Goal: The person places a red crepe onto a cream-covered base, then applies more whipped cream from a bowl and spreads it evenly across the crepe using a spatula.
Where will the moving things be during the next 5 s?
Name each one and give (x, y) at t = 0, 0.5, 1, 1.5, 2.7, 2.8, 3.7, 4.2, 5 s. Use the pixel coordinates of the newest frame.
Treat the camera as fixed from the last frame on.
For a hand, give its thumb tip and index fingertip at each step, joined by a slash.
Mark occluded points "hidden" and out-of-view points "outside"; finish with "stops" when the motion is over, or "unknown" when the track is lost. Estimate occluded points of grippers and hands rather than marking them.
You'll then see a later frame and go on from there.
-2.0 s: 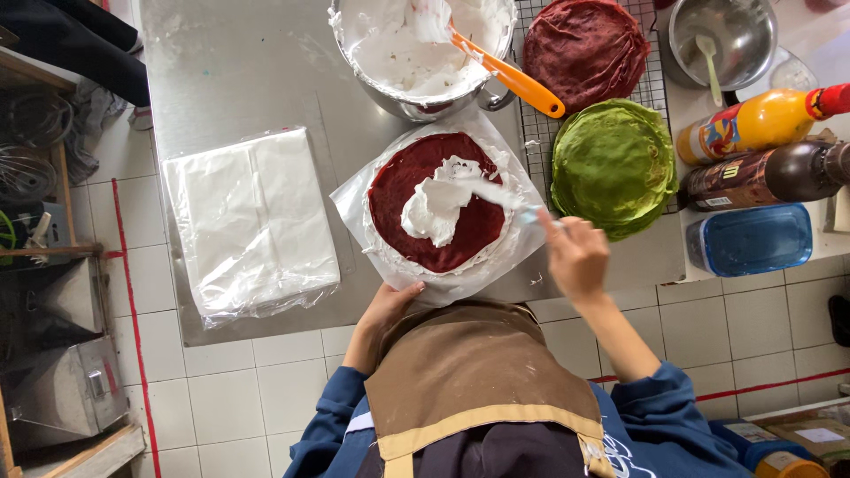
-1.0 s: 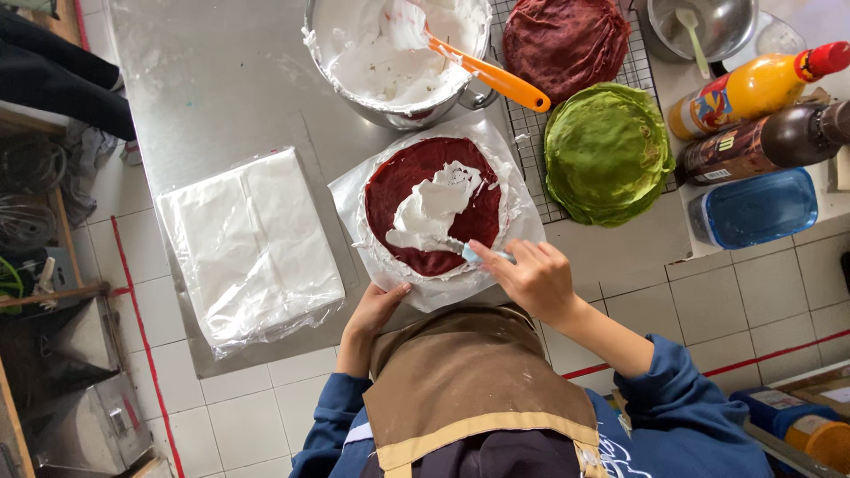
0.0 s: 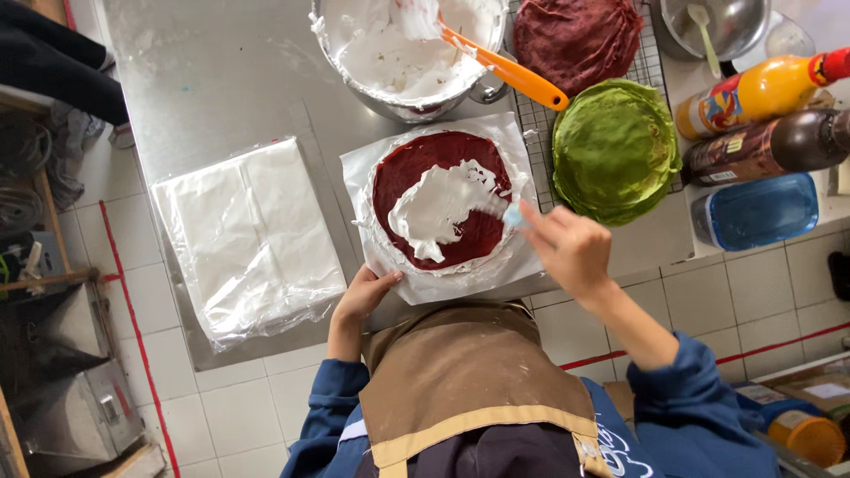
offset spatula with light blue handle: (505, 211) (460, 265) (478, 178) (454, 232) (439, 203) (439, 237) (446, 206) (443, 199) (452, 216)
left hand: (398, 274)/(403, 256) (394, 267)/(394, 246) (397, 268)/(398, 247) (397, 271)/(398, 250) (409, 277)/(407, 256) (411, 278)/(409, 257) (426, 284)/(423, 265) (448, 311)/(443, 276) (345, 233)/(364, 203)
right hand: (524, 229)/(520, 203) (483, 275)/(472, 253) (502, 198)/(495, 176) (478, 242)/(466, 221) (461, 216)/(446, 193) (465, 234)/(449, 215) (462, 217)/(447, 188) (462, 212)/(450, 189) (472, 230)/(459, 203)

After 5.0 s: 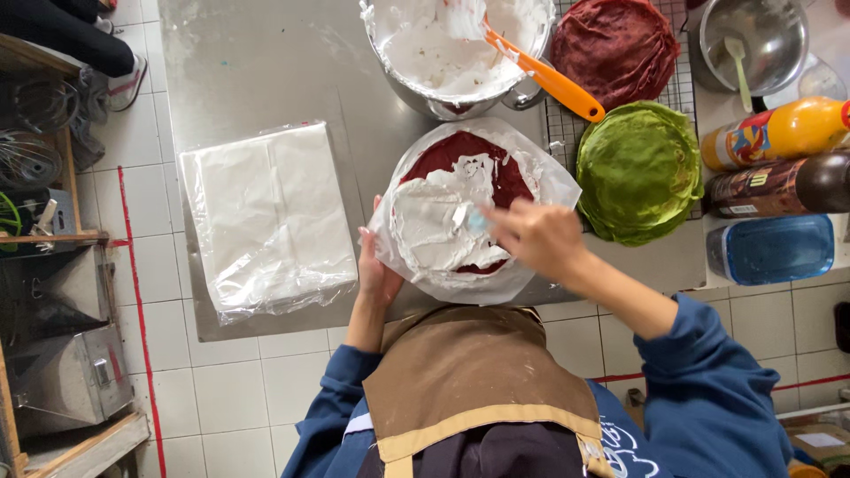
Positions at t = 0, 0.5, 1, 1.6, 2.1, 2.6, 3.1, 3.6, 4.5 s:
offset spatula with light blue handle: (471, 218) (476, 193) (476, 221) (479, 203) (465, 227) (466, 218) (475, 207) (459, 239) (478, 217)
left hand: (362, 223)/(383, 196) (375, 251)/(404, 230) (405, 256)/(403, 226) (422, 275)/(416, 241) (433, 284)/(431, 258) (365, 205)/(386, 182) (380, 214)/(400, 202) (372, 241)/(392, 221) (383, 216)/(397, 202)
right hand: (490, 234)/(480, 206) (487, 210)/(482, 182) (492, 236)/(481, 210) (497, 221)/(487, 192) (482, 244)/(472, 220) (478, 235)/(472, 210) (491, 218)/(485, 195) (475, 253)/(467, 229) (492, 235)/(492, 210)

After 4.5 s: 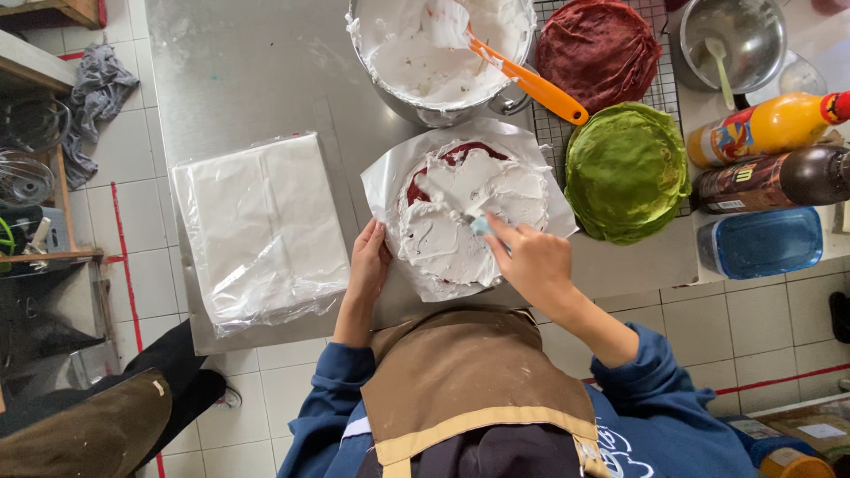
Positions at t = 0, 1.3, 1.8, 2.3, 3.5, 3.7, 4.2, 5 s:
offset spatula with light blue handle: (474, 222) (479, 199) (474, 208) (494, 200) (474, 191) (467, 222) (467, 195) (498, 233)
left hand: (380, 224)/(393, 210) (379, 225)/(397, 226) (388, 255)/(409, 255) (372, 236)/(390, 230) (420, 285)/(422, 269) (403, 264)/(409, 238) (382, 232)/(393, 218) (383, 235)/(395, 224)
right hand: (489, 239)/(488, 215) (500, 218)/(494, 194) (485, 225)/(480, 195) (504, 212)/(507, 190) (487, 209)/(487, 184) (480, 235)/(478, 213) (479, 211)/(477, 183) (516, 249)/(511, 227)

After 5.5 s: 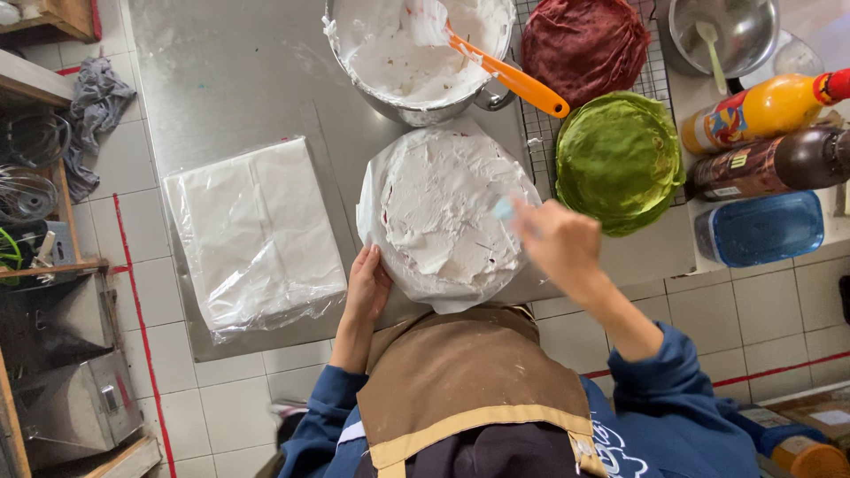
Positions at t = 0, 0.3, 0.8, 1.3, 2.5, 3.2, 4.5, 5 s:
offset spatula with light blue handle: (501, 208) (508, 211) (522, 201) (570, 179) (513, 156) (468, 137) hidden (398, 188)
cream-layered crepe cake on parchment paper: (450, 206) (449, 211) (451, 222) (450, 222) (458, 225) (463, 225) (460, 239) (465, 227)
left hand: (373, 245)/(385, 233) (374, 257)/(386, 243) (379, 276)/(391, 260) (380, 278)/(391, 261) (382, 269)/(394, 255) (378, 236)/(390, 225) (349, 181)/(389, 173) (368, 255)/(384, 240)
right hand: (511, 222)/(512, 198) (518, 224)/(521, 202) (539, 219)/(539, 190) (596, 179)/(613, 184) (522, 152)/(551, 142) (475, 140)/(508, 114) (413, 185)/(431, 178) (416, 194)/(435, 162)

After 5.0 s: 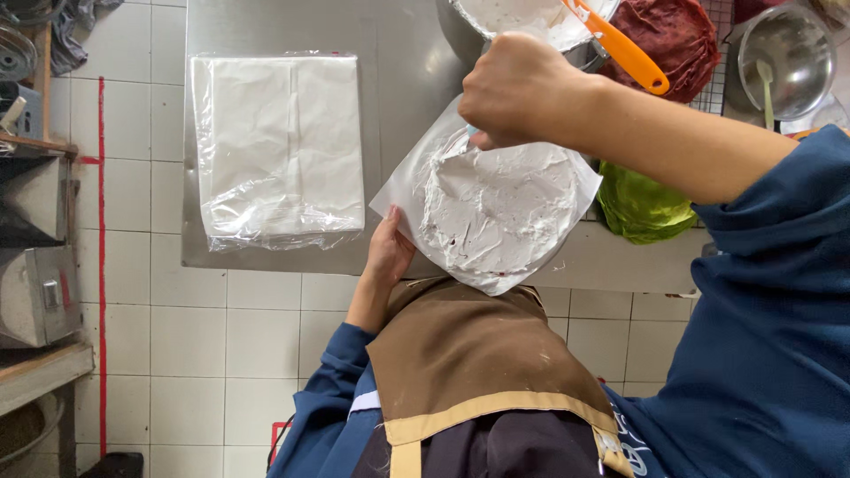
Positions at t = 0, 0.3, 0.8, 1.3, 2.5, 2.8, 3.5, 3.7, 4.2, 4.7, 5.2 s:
offset spatula with light blue handle: (470, 134) (444, 163) (456, 121) (454, 104) (431, 212) (451, 238) (558, 78) (583, 104) (553, 92) (609, 168) (622, 200)
left hand: (391, 207)/(410, 196) (388, 183)/(408, 175) (396, 145)/(417, 148) (382, 212)/(418, 204) (396, 202)/(410, 167) (395, 203)/(410, 165) (380, 204)/(406, 187) (384, 205)/(406, 189) (391, 213)/(404, 189) (392, 212)/(407, 193) (393, 213)/(408, 196)
right hand: (486, 146)/(519, 116) (475, 153)/(499, 140) (446, 176)/(471, 175) (441, 165)/(465, 164) (442, 230)/(467, 234) (460, 263)/(478, 247) (597, 100)/(585, 79) (623, 127)/(609, 106) (570, 118)/(555, 131) (637, 192)/(639, 170) (649, 224)/(650, 202)

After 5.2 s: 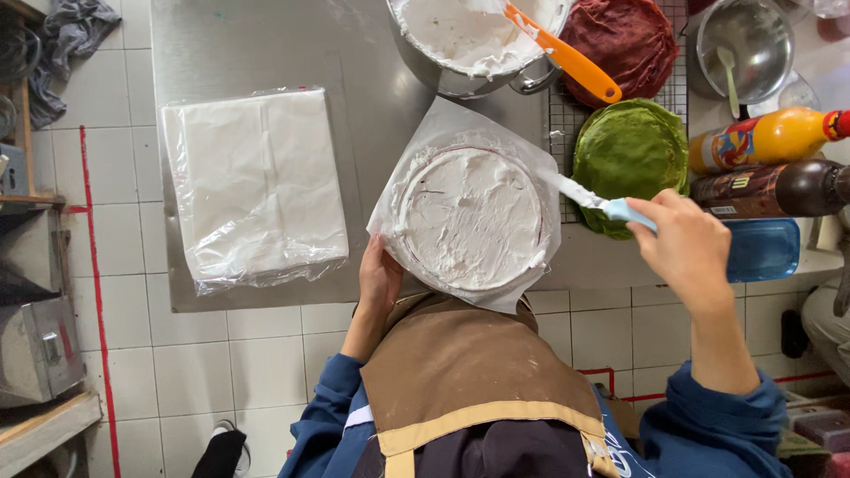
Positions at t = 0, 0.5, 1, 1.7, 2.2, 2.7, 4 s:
offset spatula with light blue handle: (602, 204) (573, 179) (536, 139) (519, 136) (482, 138) (455, 149) (650, 58)
orange-handled rubber spatula: (547, 42) (547, 42) (547, 42) (547, 42) (547, 42) (547, 42) (578, 30)
left hand: (378, 235)/(392, 216) (377, 233)/(392, 214) (374, 222)/(394, 208) (375, 216)/(396, 203) (377, 207)/(399, 197) (378, 199)/(401, 196) (376, 209)/(398, 197)
right hand: (630, 226)/(629, 205) (601, 201)/(596, 176) (567, 151)/(554, 129) (553, 144)/(537, 127) (519, 136)/(494, 123) (495, 147)/(469, 134) (631, 71)/(617, 68)

